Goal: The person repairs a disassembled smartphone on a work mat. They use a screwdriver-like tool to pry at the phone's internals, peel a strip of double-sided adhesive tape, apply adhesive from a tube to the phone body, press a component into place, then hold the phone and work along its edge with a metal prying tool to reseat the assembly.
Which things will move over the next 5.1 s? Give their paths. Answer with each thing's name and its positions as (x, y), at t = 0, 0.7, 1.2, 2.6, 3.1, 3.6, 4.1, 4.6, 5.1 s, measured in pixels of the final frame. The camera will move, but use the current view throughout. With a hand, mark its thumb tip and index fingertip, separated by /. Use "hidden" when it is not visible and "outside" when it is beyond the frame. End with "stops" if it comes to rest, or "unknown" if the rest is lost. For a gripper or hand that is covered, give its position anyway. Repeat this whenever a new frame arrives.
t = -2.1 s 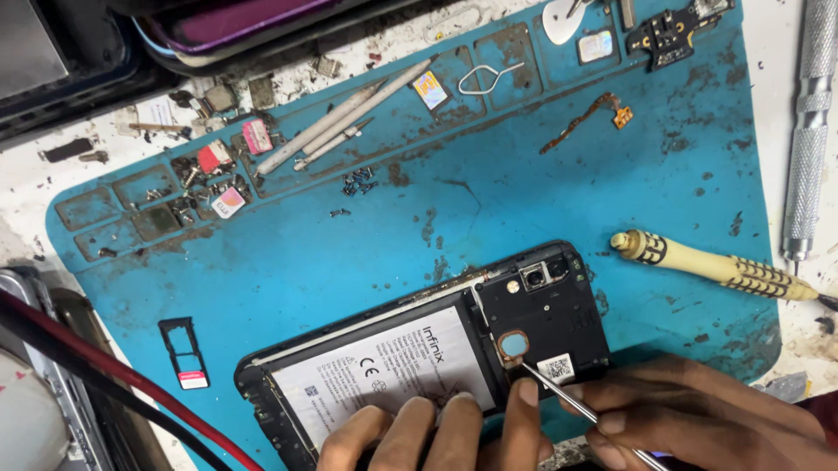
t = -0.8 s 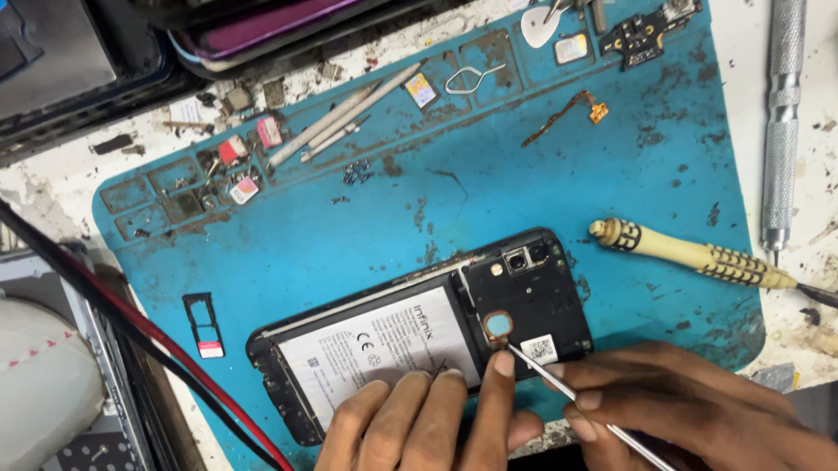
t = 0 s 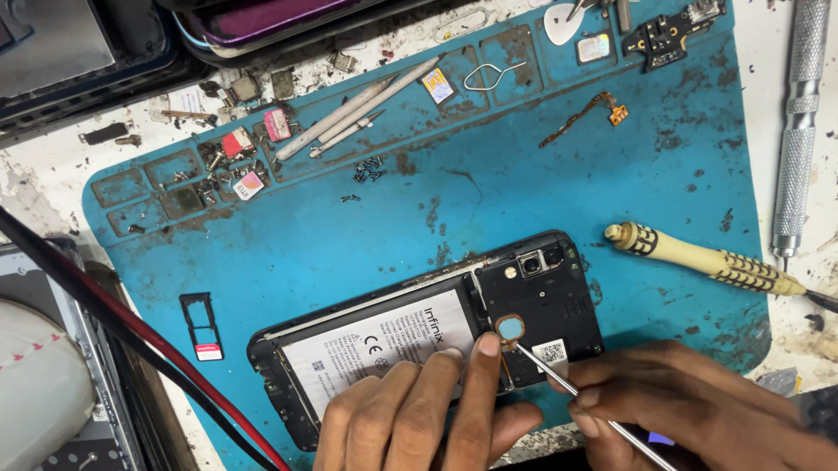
black Infinix smartphone with exposed battery: (424, 340) (423, 341) (422, 340) (435, 351) (417, 333) (397, 328) (419, 341) (421, 350) (423, 367)
metal tweezers: (592, 406) (599, 410) (593, 408) hidden (787, 451) outside stops
cream-handled screwdriver: (710, 263) (710, 263) (710, 263) (710, 263) (710, 263) (710, 263) outside outside outside
small orange flex cable: (587, 113) (587, 113) (587, 113) (587, 113) (587, 113) (587, 113) (587, 113) (587, 113) (567, 129)
left hand: (540, 402)/(486, 344) (538, 399)/(510, 337) (493, 359)/(507, 334) (413, 434)/(344, 380) (371, 425)/(272, 341) (343, 418)/(246, 325) (353, 444)/(245, 339) (351, 452)/(239, 345) outside/(240, 349)
right hand: (581, 413)/(594, 385) (581, 417)/(598, 388) (575, 413)/(588, 389) (790, 450)/(829, 423) (735, 417)/(734, 386) outside outside (694, 209)/(718, 171) (613, 150)/(633, 57)

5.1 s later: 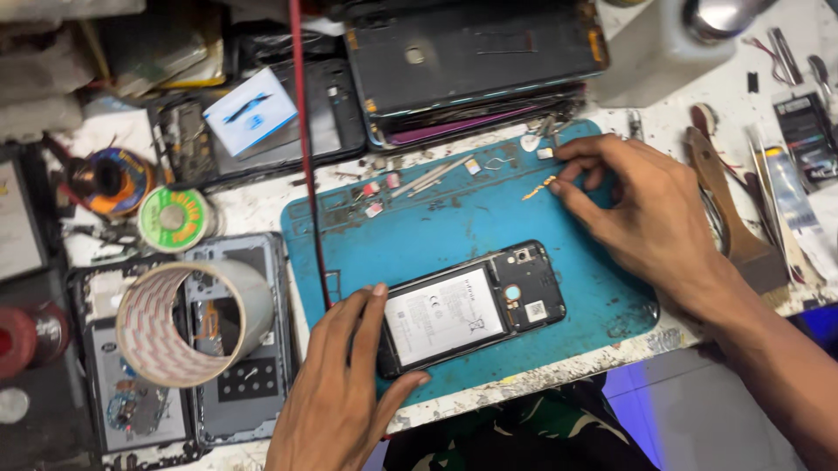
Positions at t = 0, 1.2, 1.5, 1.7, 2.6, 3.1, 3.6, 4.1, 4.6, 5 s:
black Infinix smartphone with exposed battery: (469, 309) (465, 314) (466, 314) (466, 315) (464, 313) (493, 325) (468, 368) (474, 344) (472, 328) (454, 308)
small orange flex cable: (540, 187) (480, 160) (502, 158) (499, 171) (501, 164) stops
knurled metal prying knife: (635, 126) (635, 126) (635, 126) (635, 126) (635, 126) (635, 126) (635, 126) (660, 177) (762, 326) (724, 370)
left hand: (422, 380)/(373, 289) (418, 385)/(372, 295) (418, 383)/(373, 295) (418, 383)/(372, 295) (418, 380)/(362, 294) (463, 426)/(357, 297) (497, 385)/(479, 321) (474, 345)/(471, 317) (475, 332)/(471, 305) (449, 312)/(440, 274)
right hand: (559, 191)/(562, 154) (499, 159)/(547, 170) (520, 164)/(555, 165) (515, 164)/(548, 160) (515, 377)/(504, 291) (501, 368)/(476, 347) (566, 364)/(530, 403) (646, 237)/(682, 202) (756, 318)/(742, 297) (686, 374)/(678, 349)

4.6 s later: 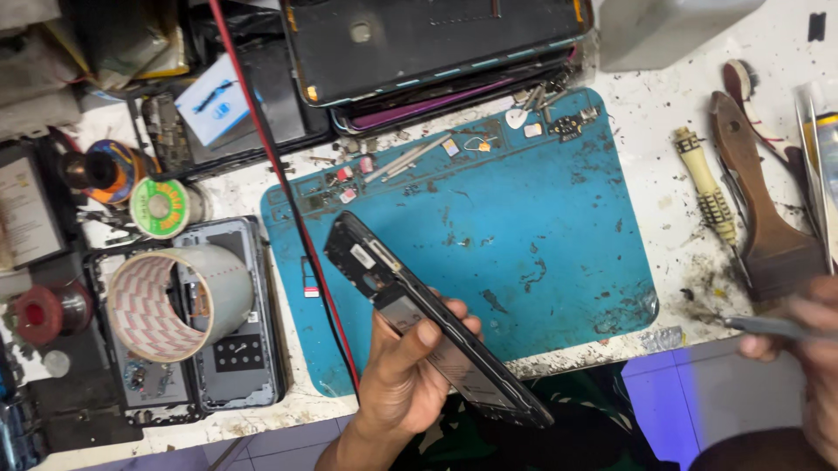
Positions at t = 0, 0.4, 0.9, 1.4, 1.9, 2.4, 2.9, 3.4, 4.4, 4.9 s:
black Infinix smartphone with exposed battery: (432, 321) (408, 302) (415, 296) (417, 304) (403, 320) (395, 318) (402, 322) (419, 336) (477, 357) (494, 370)
knurled metal prying knife: (783, 328) (679, 392) (666, 401) (713, 407) (721, 443) (685, 438) (672, 433) (663, 440) (682, 431) (700, 425)
left hand: (432, 326)/(434, 296) (398, 307)/(398, 266) (478, 357)/(449, 255) (481, 364)/(430, 261) (451, 372)/(420, 286) (454, 369)/(416, 288) (464, 375)/(428, 297) (471, 373)/(462, 327) (539, 410)/(526, 370) (552, 428)/(546, 382)
right hand: (779, 318)/(769, 292) (647, 388)/(642, 359) (613, 371)/(618, 341) (638, 384)/(642, 372) (616, 435)/(632, 409) (604, 418)/(627, 395) (580, 396)/(611, 384) (568, 408)/(594, 394) (566, 389)/(607, 372) (575, 381)/(620, 361)

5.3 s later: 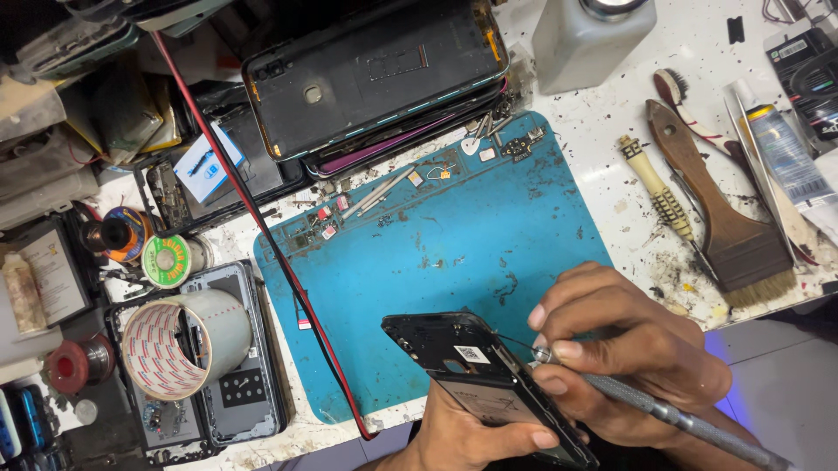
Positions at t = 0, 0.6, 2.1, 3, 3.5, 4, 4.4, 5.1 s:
black Infinix smartphone with exposed battery: (487, 386) (461, 372) (368, 322) (425, 334) (427, 332) (438, 329) stops
knurled metal prying knife: (648, 404) (637, 421) (667, 447) (696, 432) (677, 449) (682, 389) (682, 399) (704, 367)
left hand: (548, 434)/(543, 385) (523, 417)/(510, 378) (386, 339)/(375, 281) (429, 340)/(427, 263) (433, 337)/(442, 264) (447, 338)/(458, 267) (447, 338)/(460, 268) (457, 340)/(467, 272)
right hand: (540, 370)/(571, 349) (545, 395)/(568, 375) (589, 422)/(607, 396) (592, 469)/(582, 428) outside/(555, 446) (584, 459)/(567, 420) (586, 458)/(566, 414) (601, 416)/(589, 381)

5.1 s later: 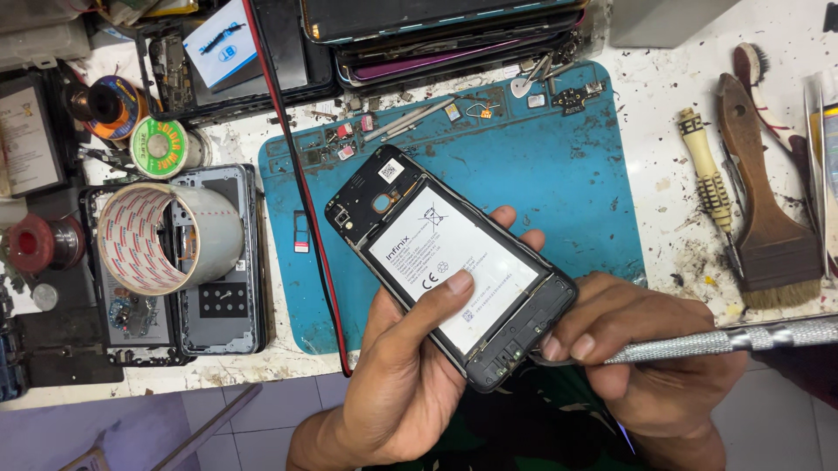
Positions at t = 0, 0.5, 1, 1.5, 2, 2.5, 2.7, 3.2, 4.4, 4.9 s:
black Infinix smartphone with exposed battery: (448, 267) (450, 269) (453, 274) (467, 270) (484, 262) (465, 275) (470, 278) (460, 286) (400, 298) (400, 319)
knurled metal prying knife: (720, 341) (738, 324) (758, 318) (785, 363) (604, 385) (670, 360) (616, 388) (699, 393) (736, 405) (707, 410)
left hand: (464, 275)/(482, 214) (465, 280)/(482, 218) (469, 284)/(482, 223) (483, 284)/(487, 215) (501, 269)/(497, 202) (482, 282)/(482, 210) (480, 293)/(484, 216) (488, 334)/(475, 232) (461, 360)/(433, 267) (465, 374)/(443, 287)
right hand: (600, 375)/(588, 343) (616, 359)/(607, 325) (640, 351)/(628, 322) (718, 313)/(722, 285) (572, 353)/(558, 384) (608, 270)/(606, 258) (591, 301)/(586, 310) (642, 364)/(596, 319) (660, 366)/(609, 342) (572, 381)/(592, 378)

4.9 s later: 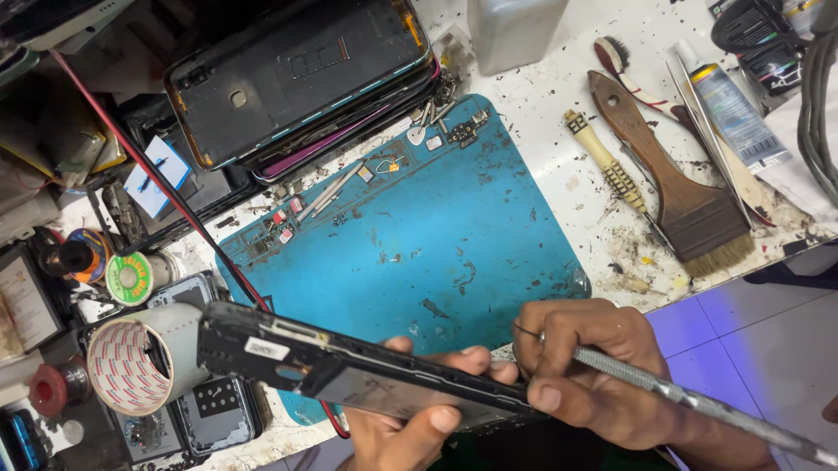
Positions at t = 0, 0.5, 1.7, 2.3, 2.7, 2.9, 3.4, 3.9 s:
black Infinix smartphone with exposed battery: (373, 373) (357, 350) (341, 373) (348, 372) (342, 378) (341, 370) (331, 385) (323, 386)
knurled metal prying knife: (674, 392) (702, 382) (660, 421) (685, 358) (692, 391) (690, 364) (699, 406) (688, 417)
left hand: (448, 410)/(408, 331) (412, 389)/(373, 304) (413, 400)/(359, 329) (415, 413)/(369, 331) (414, 408)/(366, 329) (414, 412)/(367, 330) (407, 414)/(347, 340) (399, 405)/(334, 338)
right hand: (540, 396)/(565, 385) (612, 368)/(612, 339) (564, 392)/(569, 367) (594, 392)/(584, 367) (589, 397)/(579, 368) (594, 392)/(580, 368) (599, 396)/(596, 369) (584, 409)/(587, 396)

